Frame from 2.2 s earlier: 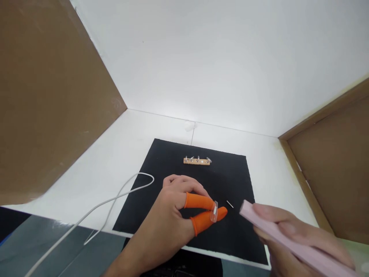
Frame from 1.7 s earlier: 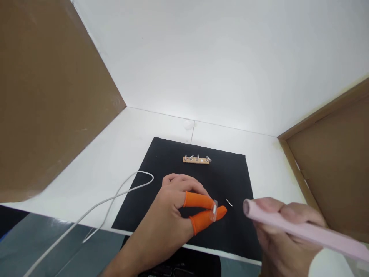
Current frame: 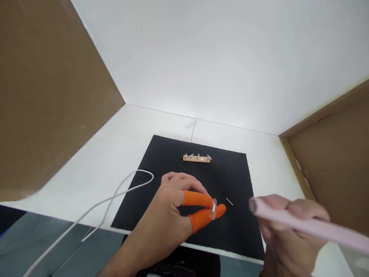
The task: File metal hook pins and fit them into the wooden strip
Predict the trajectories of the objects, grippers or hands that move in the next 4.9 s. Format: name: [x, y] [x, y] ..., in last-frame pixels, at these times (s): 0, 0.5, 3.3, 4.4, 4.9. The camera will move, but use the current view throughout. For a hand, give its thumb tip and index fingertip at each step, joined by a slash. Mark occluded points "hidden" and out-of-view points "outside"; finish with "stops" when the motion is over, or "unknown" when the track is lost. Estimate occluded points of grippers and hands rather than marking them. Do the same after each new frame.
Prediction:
pink stick-shaped tool: [311, 226] [321, 223] hidden [288, 256] [301, 230]
left hand: [212, 207]/[213, 213] [213, 210]/[213, 214] [217, 211]/[214, 216] stops
right hand: [269, 217]/[291, 215] [277, 213]/[308, 214] unknown

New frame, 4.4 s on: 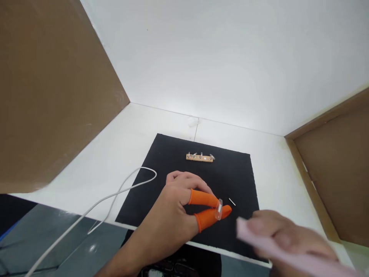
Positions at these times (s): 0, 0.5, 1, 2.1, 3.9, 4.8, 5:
pink stick-shaped tool: [294, 257] [307, 232] [308, 226] [238, 267] [247, 224] [244, 223] [243, 223]
metal pin with clear tip: [219, 209] [219, 209] [217, 208] [218, 206] [208, 157] hidden hidden
left hand: [220, 211]/[219, 213] [222, 212]/[216, 213] [216, 209]/[216, 212] [218, 208]/[218, 212] [206, 156]/[205, 148] unknown
right hand: [287, 253]/[280, 247] [266, 226]/[290, 231] [265, 220]/[285, 222] [271, 266]/[258, 258] [230, 218]/[234, 217] [227, 218]/[231, 216] [226, 218]/[230, 215]

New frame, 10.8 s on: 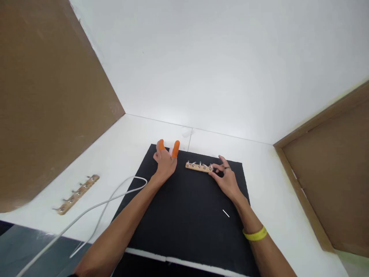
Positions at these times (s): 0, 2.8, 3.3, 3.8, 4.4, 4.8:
wooden strip with pins: [79, 194] [87, 191] hidden hidden [182, 162] [185, 164]
metal pin with clear tip: hidden [66, 201] hidden hidden [188, 166] [197, 179]
left hand: [174, 146]/[169, 141] [66, 207]/[59, 204] unknown
right hand: [209, 168]/[212, 162] [197, 197]/[199, 184] [191, 189]/[195, 178] [205, 192]/[212, 179] [216, 206]/[222, 192] [226, 209]/[231, 195]

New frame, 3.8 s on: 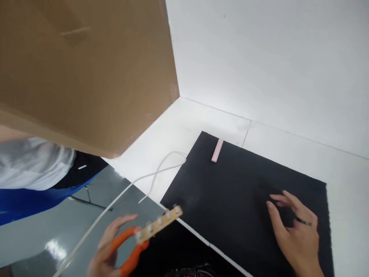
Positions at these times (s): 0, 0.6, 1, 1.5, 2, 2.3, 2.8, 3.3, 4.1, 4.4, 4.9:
metal pin with clear tip: hidden [244, 165] [254, 182] [254, 182] [253, 181] [254, 183] [248, 186] [251, 190] [249, 188] [235, 186] [225, 190]
right hand: [269, 203]/[280, 190] [282, 224]/[293, 211] [294, 232]/[305, 219] [282, 222]/[292, 209] [283, 229]/[292, 216] [289, 233]/[299, 222] [291, 237]/[302, 225] [289, 241]/[300, 230] [278, 239]/[290, 227] [250, 192]/[259, 181] [244, 159]/[250, 152]

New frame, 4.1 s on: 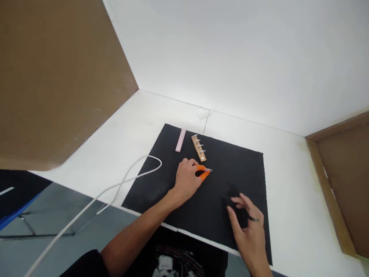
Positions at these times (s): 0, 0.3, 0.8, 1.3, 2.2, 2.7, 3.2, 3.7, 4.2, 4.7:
metal pin with clear tip: [209, 170] [195, 171] [185, 176] [184, 167] [184, 174] [186, 173] [190, 173] [209, 167] [244, 121] [243, 100]
thin metal rod: [238, 200] [238, 200] [238, 200] [238, 200] [238, 200] [239, 200] [242, 201] [246, 196] [268, 125] [258, 97]
left hand: [206, 170]/[203, 167] [192, 173]/[192, 172] [181, 179]/[182, 178] [181, 169]/[181, 171] [184, 179]/[182, 173] [183, 174]/[184, 175] [188, 174]/[189, 174] [208, 169]/[210, 169] [243, 121]/[245, 122] [242, 99]/[244, 99]
right hand: [230, 207]/[238, 194] [208, 173]/[215, 162] [204, 146]/[209, 139] [219, 176]/[228, 163] [240, 203]/[240, 200] [237, 201]/[239, 195] [232, 202]/[238, 197] [246, 193]/[245, 193] [270, 125]/[264, 125] [264, 92]/[257, 96]

